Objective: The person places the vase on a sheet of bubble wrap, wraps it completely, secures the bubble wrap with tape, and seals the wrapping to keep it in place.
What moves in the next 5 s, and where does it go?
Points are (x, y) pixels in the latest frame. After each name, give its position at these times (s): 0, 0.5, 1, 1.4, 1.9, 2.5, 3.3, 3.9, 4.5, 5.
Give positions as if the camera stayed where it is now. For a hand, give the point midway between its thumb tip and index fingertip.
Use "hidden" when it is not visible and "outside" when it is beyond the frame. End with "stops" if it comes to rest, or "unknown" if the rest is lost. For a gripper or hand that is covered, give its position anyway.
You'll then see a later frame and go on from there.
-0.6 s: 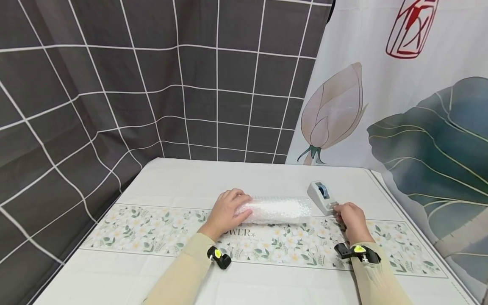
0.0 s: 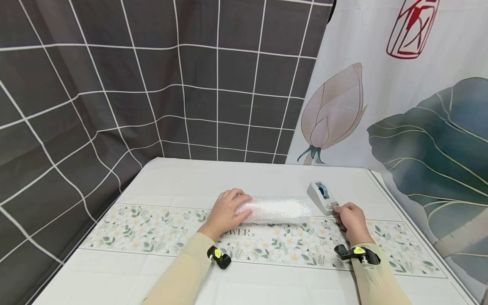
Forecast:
strip of clear tape: hidden (334, 207) (336, 207) (331, 209) (320, 207) (283, 217) (262, 222) (261, 224) (263, 226) (265, 226)
left hand: (255, 205) (255, 205) (255, 205) (255, 205) (256, 205) (257, 202) (264, 199) unknown
right hand: (343, 212) (344, 213) (343, 207) (342, 212) (330, 213) (292, 219) (269, 225) (266, 228) stops

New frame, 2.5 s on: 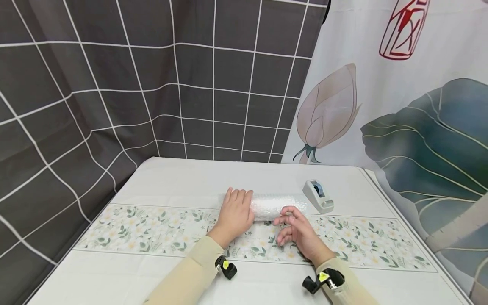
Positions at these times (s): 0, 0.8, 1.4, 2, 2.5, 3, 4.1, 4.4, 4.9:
strip of clear tape: (279, 215) (258, 220) (257, 223) (260, 224) (262, 224) (267, 208) hidden hidden hidden
right hand: (288, 217) (266, 223) (263, 226) (264, 228) (265, 229) (272, 211) (265, 209) (267, 203) (284, 201)

